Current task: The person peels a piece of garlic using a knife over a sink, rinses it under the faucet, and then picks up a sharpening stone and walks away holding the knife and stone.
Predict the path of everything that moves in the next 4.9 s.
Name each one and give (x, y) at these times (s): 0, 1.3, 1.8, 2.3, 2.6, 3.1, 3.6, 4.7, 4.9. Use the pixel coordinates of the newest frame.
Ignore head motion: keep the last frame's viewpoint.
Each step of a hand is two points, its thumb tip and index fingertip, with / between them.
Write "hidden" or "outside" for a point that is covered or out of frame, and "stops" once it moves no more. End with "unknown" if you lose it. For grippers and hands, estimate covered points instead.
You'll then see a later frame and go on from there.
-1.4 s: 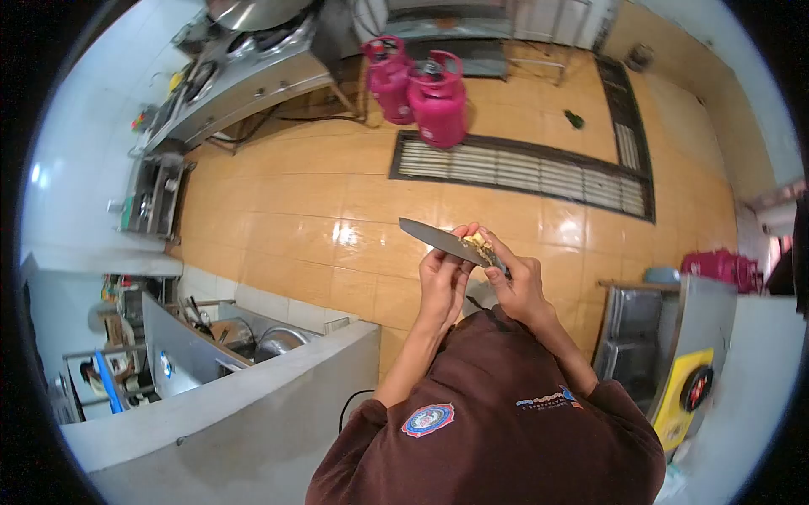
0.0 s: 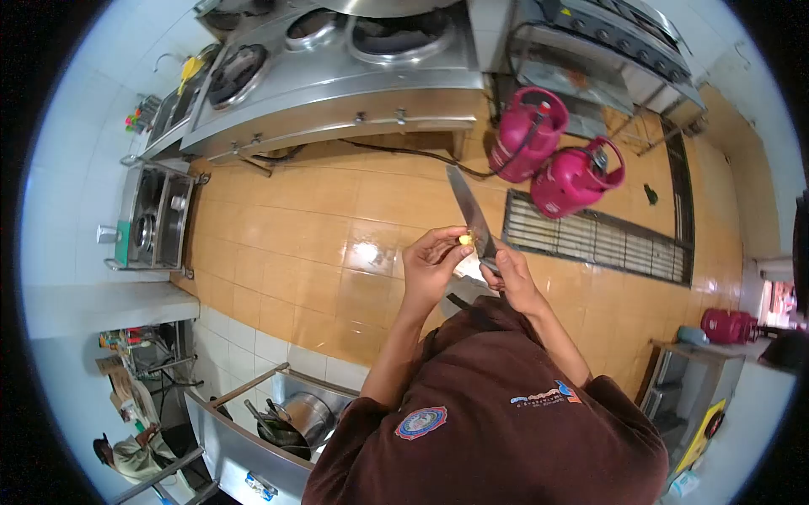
large kitchen knife: (477, 227) (184, 139) (153, 128) (147, 123) (148, 118) (153, 99) (150, 94) (151, 92) (156, 87)
small yellowish garlic piece: (465, 240) (181, 148) (152, 134) (148, 123) (145, 120) (151, 105) (156, 96) stops
left hand: (467, 248)/(463, 231) (180, 152)/(183, 141) (151, 136)/(152, 131) (147, 126)/(147, 122) (144, 122)/(144, 118) (150, 105)/(154, 103) (154, 98)/(158, 94) stops
right hand: (502, 247)/(471, 241) (185, 140)/(183, 158) (154, 126)/(154, 138) (149, 127)/(153, 121) (145, 120)/(150, 122) (151, 103)/(155, 103) (151, 96)/(154, 91) stops

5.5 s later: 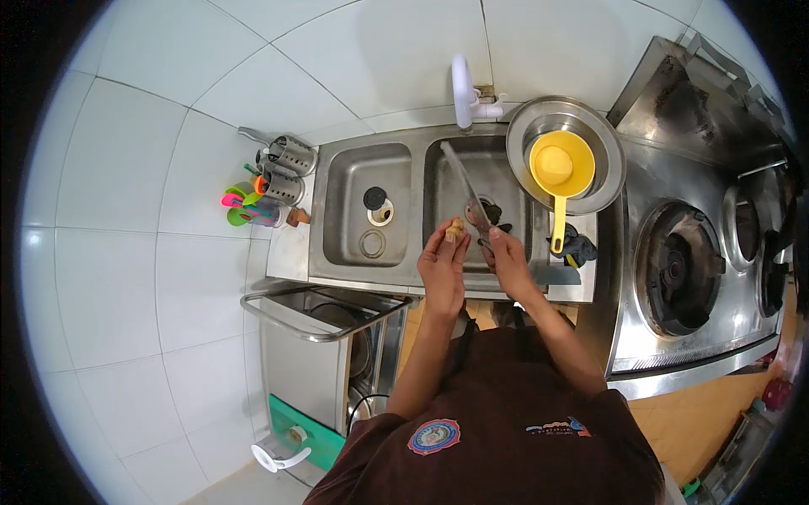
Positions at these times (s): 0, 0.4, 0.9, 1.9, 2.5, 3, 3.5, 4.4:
large kitchen knife: (473, 202) (451, 220) (467, 221) (504, 242) (513, 259) (470, 217) (473, 204) (514, 253)
small yellowish garlic piece: (455, 227) (457, 236) (465, 237) (477, 139) (487, 154) (476, 183) (465, 208) hidden
left hand: (449, 236)/(452, 222) (457, 243)/(453, 227) (466, 246)/(462, 233) (481, 147)/(479, 137) (489, 159)/(489, 150) (441, 219)/(443, 214) (469, 206)/(468, 200) (483, 194)/(485, 195)
right hand: (490, 230)/(475, 222) (479, 244)/(469, 227) (493, 245)/(481, 239) (523, 268)/(522, 286) (527, 283)/(522, 299) (475, 220)/(478, 199) (483, 215)/(488, 201) (504, 247)/(508, 239)

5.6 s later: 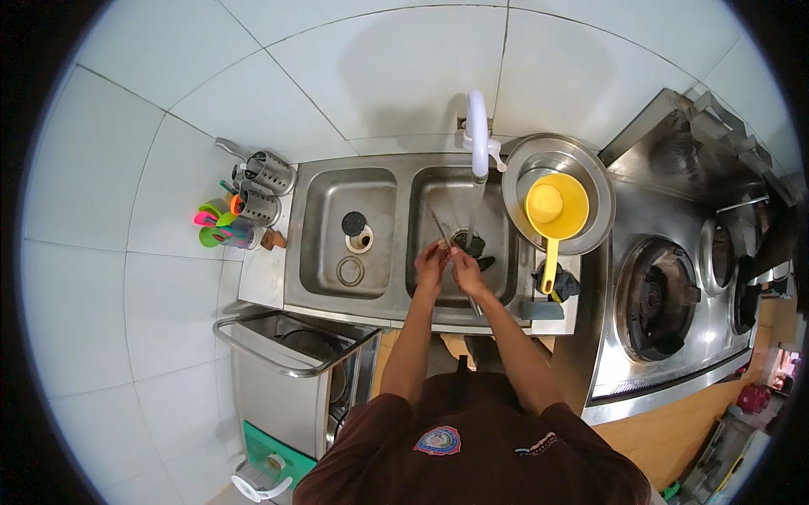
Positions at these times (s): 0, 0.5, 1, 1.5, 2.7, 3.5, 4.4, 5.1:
large kitchen knife: (445, 239) (455, 245) (453, 246) (449, 244) (437, 244) (436, 256) (436, 246) (416, 252)
left hand: (443, 246)/(441, 240) (446, 246)/(443, 240) (437, 245)/(436, 238) (435, 245)/(435, 239) (429, 244)/(432, 239) (427, 250)/(424, 243) (428, 244)/(438, 253) (434, 251)/(440, 255)
right hand: (453, 248)/(448, 247) (461, 242)/(450, 259) (458, 245)/(449, 255) (455, 242)/(448, 260) (445, 255)/(438, 242) (442, 252)/(432, 260) (445, 260)/(430, 260) (435, 277)/(427, 278)

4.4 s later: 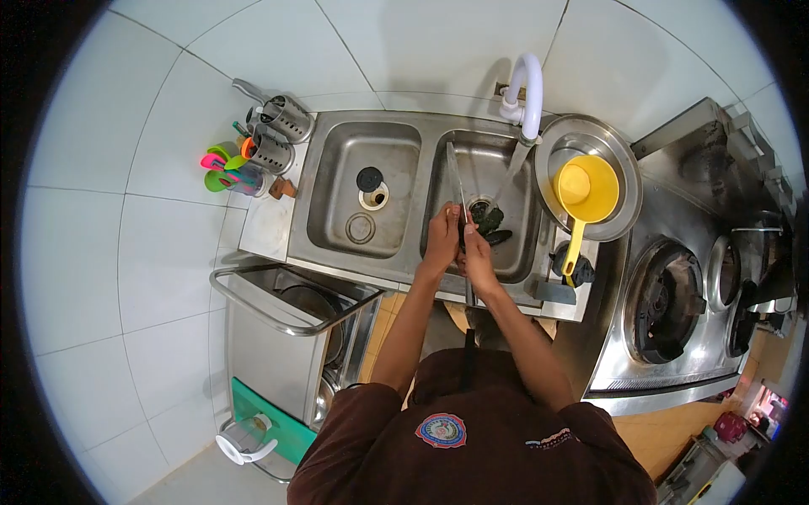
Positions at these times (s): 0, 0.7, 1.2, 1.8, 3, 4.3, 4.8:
large kitchen knife: (463, 208) (441, 212) (443, 215) (432, 219) (472, 202) (464, 219) (461, 213)
left hand: (456, 205)/(464, 217) (462, 213)/(467, 218) (460, 222)/(469, 220) (433, 211)/(450, 211) (424, 222)/(430, 215) (448, 228)/(448, 221) (455, 229)/(454, 219)
right hand: (471, 225)/(454, 223) (459, 241)/(449, 242) (460, 244)/(457, 238) (451, 240)/(449, 232) (451, 219)/(447, 218) (477, 237)/(466, 228) (475, 232)/(462, 215)

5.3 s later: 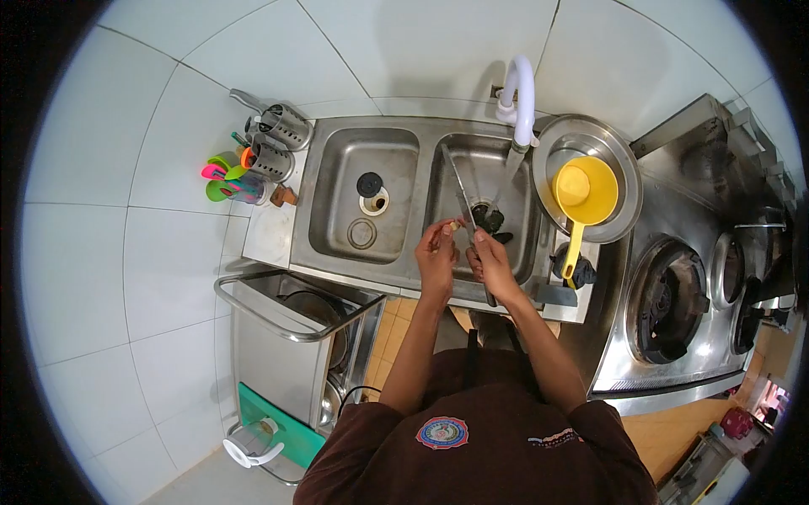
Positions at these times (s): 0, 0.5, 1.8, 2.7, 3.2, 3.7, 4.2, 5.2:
left hand: (449, 227)/(456, 223) (460, 231)/(460, 223) (456, 225)/(454, 218) (464, 230)/(460, 217) (465, 233)/(461, 222) stops
right hand: (474, 237)/(459, 236) (467, 231)/(466, 223) (476, 229)/(462, 216) (483, 222)/(466, 210) (482, 224)/(464, 214) (478, 224)/(459, 216) (483, 226)/(482, 246) (482, 229)/(472, 242)

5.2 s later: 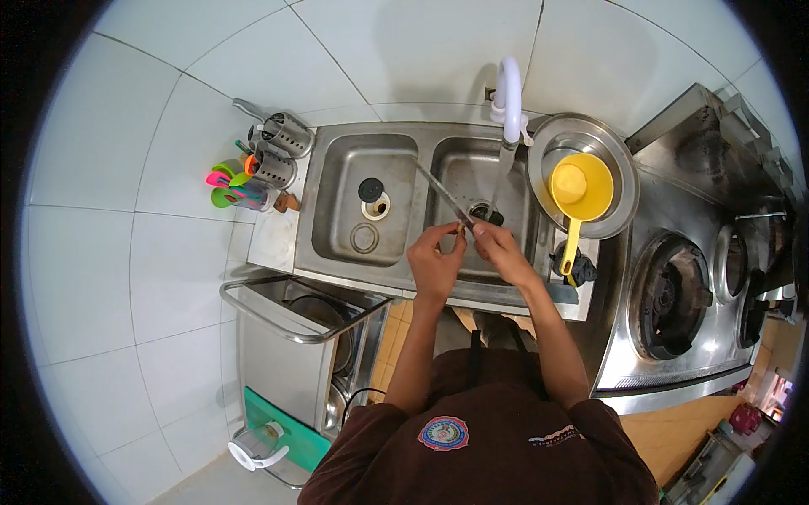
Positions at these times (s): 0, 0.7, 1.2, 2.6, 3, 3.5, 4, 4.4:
large kitchen knife: (461, 215) (488, 188) (530, 202) (515, 194) (502, 200) (514, 241) (498, 258) (488, 261)
small yellowish garlic piece: (461, 227) (481, 199) (496, 195) (478, 209) (472, 209) hidden hidden hidden
left hand: (460, 235)/(455, 224) (481, 202)/(477, 196) (498, 199)/(497, 190) (472, 200)/(483, 203) (467, 209)/(474, 207) (498, 193)/(502, 201) (432, 220)/(434, 218) (414, 250)/(409, 242)
right hand: (477, 226)/(468, 240) (498, 203)/(494, 205) (522, 208)/(520, 204) (502, 203)/(493, 204) (487, 203)/(487, 204) (509, 247)/(501, 246) (499, 270)/(495, 274) (489, 272)/(486, 278)

